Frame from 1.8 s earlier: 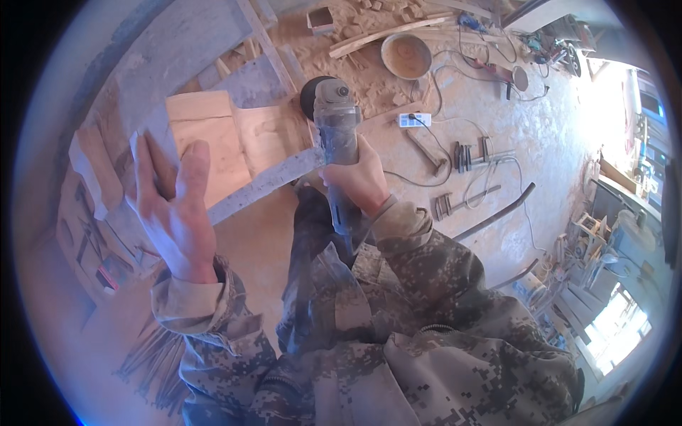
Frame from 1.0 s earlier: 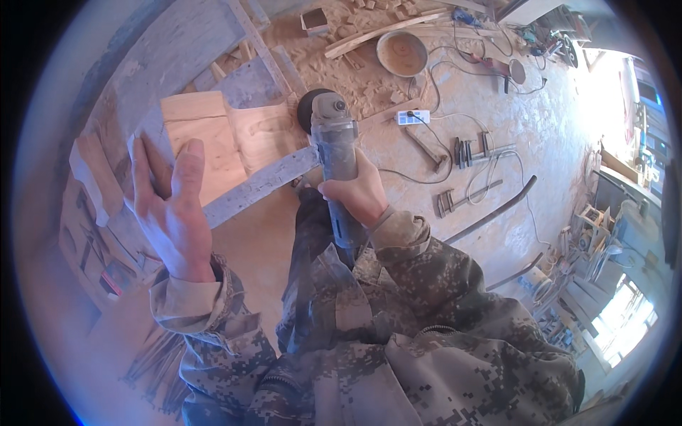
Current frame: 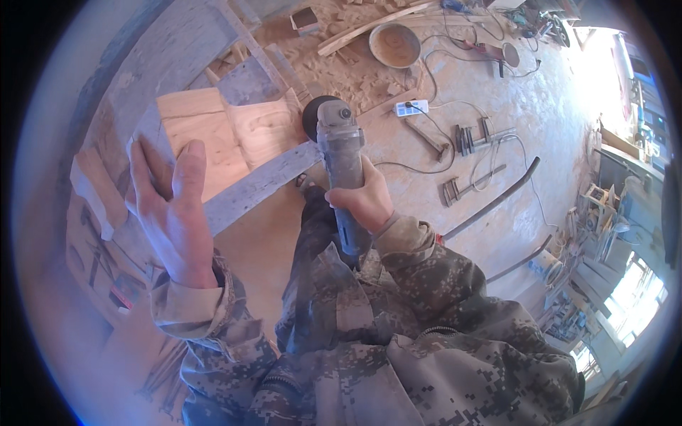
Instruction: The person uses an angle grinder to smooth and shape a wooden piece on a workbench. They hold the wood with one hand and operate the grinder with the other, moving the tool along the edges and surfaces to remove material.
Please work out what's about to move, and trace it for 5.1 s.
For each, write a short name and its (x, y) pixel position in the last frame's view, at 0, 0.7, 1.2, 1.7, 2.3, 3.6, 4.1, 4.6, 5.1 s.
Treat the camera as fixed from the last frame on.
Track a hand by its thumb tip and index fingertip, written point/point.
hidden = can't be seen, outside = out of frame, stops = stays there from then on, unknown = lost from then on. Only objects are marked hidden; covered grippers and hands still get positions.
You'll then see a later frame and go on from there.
gray angle grinder with black disc: (342, 155) (346, 164) (342, 169) (338, 169) (337, 172) (338, 161) (341, 153) (334, 149) (338, 142)
right hand: (328, 197)/(336, 161) (331, 205)/(338, 169) (330, 210)/(337, 170) (329, 211)/(336, 172) (325, 214)/(332, 174) (327, 201)/(337, 162) (329, 196)/(338, 156) (325, 191)/(335, 151) (324, 185)/(331, 147)

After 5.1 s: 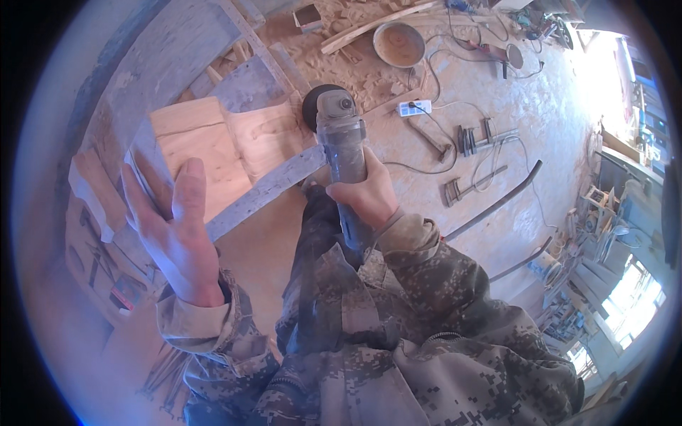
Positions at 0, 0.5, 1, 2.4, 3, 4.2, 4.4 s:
gray angle grinder with black disc: (344, 147) (338, 143) (340, 137) (340, 128) (341, 127) (351, 152) (366, 176)
right hand: (330, 190)/(336, 151) (328, 184)/(334, 148) (327, 177)/(335, 141) (329, 166)/(333, 135) (329, 167)/(335, 136) (342, 193)/(345, 159) (356, 212)/(358, 178)

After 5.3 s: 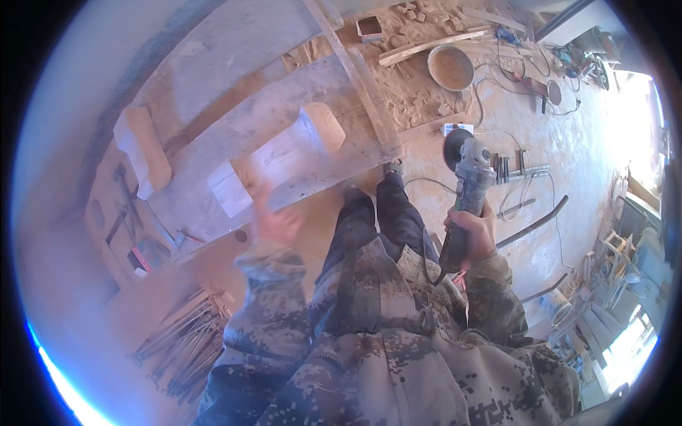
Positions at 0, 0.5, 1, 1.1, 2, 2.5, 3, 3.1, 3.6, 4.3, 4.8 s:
gray angle grinder with black disc: (472, 186) (484, 181) (500, 158) (494, 151) (309, 184) (302, 185) (309, 185) stops
curved carved wooden block: (279, 158) (268, 155) (302, 132) (295, 139) (234, 166) stops
left hand: (262, 184)/(273, 190) (274, 142)/(277, 147) (295, 150)/(291, 110) (302, 148)/(292, 111) (326, 189)/(330, 183) (318, 188)/(322, 182) (327, 189)/(332, 183) stops
right hand: (456, 215)/(457, 196) (473, 209)/(473, 191) (485, 184)/(485, 169) (483, 179)/(483, 163) (323, 231)/(319, 193) (318, 228)/(313, 191) (323, 230)/(317, 189) (320, 231)/(316, 191) (319, 231)/(316, 189) (322, 234)/(318, 194) (324, 231)/(322, 192)

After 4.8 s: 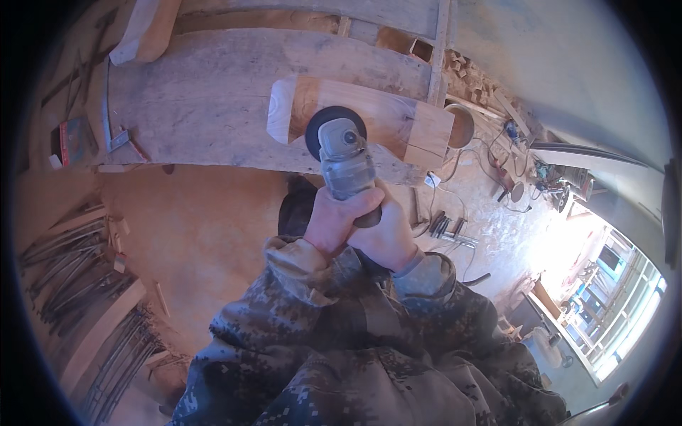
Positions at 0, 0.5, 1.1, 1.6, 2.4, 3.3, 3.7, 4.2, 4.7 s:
gray angle grinder with black disc: (347, 173) (343, 160) (346, 154) (351, 151) (350, 141) (353, 125) (353, 121) (351, 123) (337, 125)
left hand: (377, 193)/(375, 186) (374, 181)/(370, 176) (377, 175)/(371, 167) (382, 171)/(377, 161) (380, 161)/(375, 149) (386, 144)/(382, 135) (386, 142)/(383, 132) (385, 143)/(378, 132) (374, 143)/(365, 133)
right hand: (337, 227)/(351, 183) (337, 218)/(347, 173) (339, 212)/(348, 163) (342, 210)/(353, 155) (341, 197)/(352, 148) (348, 184)/(359, 134) (349, 180)/(358, 127) (345, 185)/(356, 132) (336, 187)/(342, 131)

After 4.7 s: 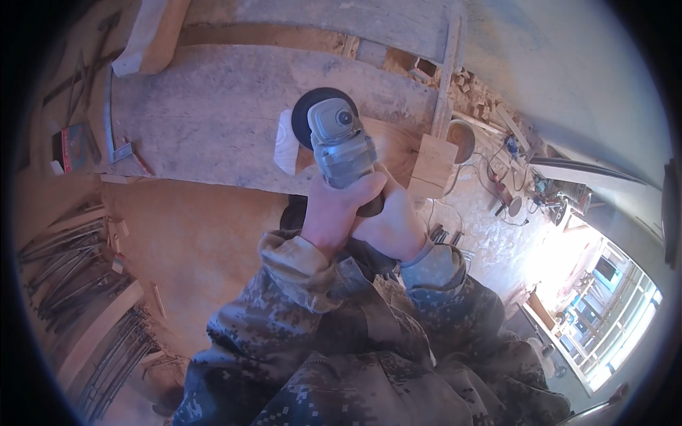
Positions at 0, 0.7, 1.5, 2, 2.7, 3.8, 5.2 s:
gray angle grinder with black disc: (344, 158) (341, 178) (321, 209) (351, 162) (532, 234) (502, 282) (370, 182)
curved carved wooden block: (382, 149) (382, 149) (382, 149) (382, 149) (382, 149) (369, 146) (354, 133)
left hand: (380, 179)/(371, 166) (373, 200)/(370, 190) (353, 226)/(359, 214) (366, 161)/(377, 156) (375, 156)/(375, 152) (340, 147)/(335, 116) (383, 212)/(382, 202)
right hand: (341, 219)/(348, 162) (340, 232)/(348, 177) (341, 255)/(339, 200) (358, 209)/(357, 170) (514, 258)/(522, 232) (492, 295)/(494, 284) (350, 230)/(370, 190)

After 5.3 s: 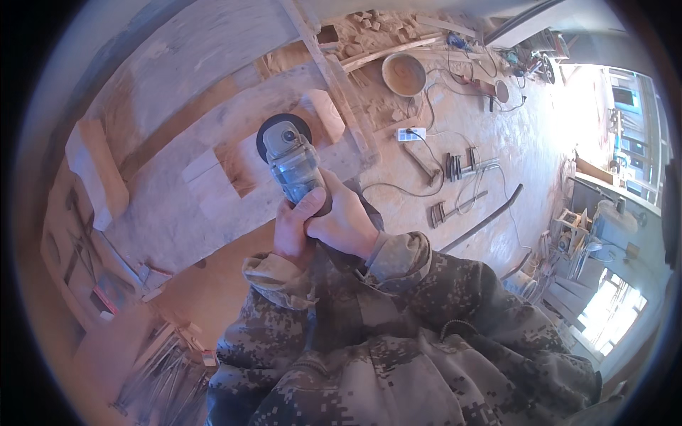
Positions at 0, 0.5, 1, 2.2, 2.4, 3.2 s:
gray angle grinder with black disc: (296, 174) (290, 180) (293, 177) (279, 157) (289, 152) (296, 166)
left hand: (316, 191)/(320, 181) (310, 198)/(314, 186) (313, 199)/(315, 185) (300, 178)/(301, 164) (307, 175)/(309, 161) (191, 171)/(200, 169)
right hand: (306, 221)/(308, 178) (297, 225)/(300, 177) (298, 226)/(302, 176) (281, 204)/(292, 155) (287, 198)/(305, 151) (301, 219)/(311, 160)

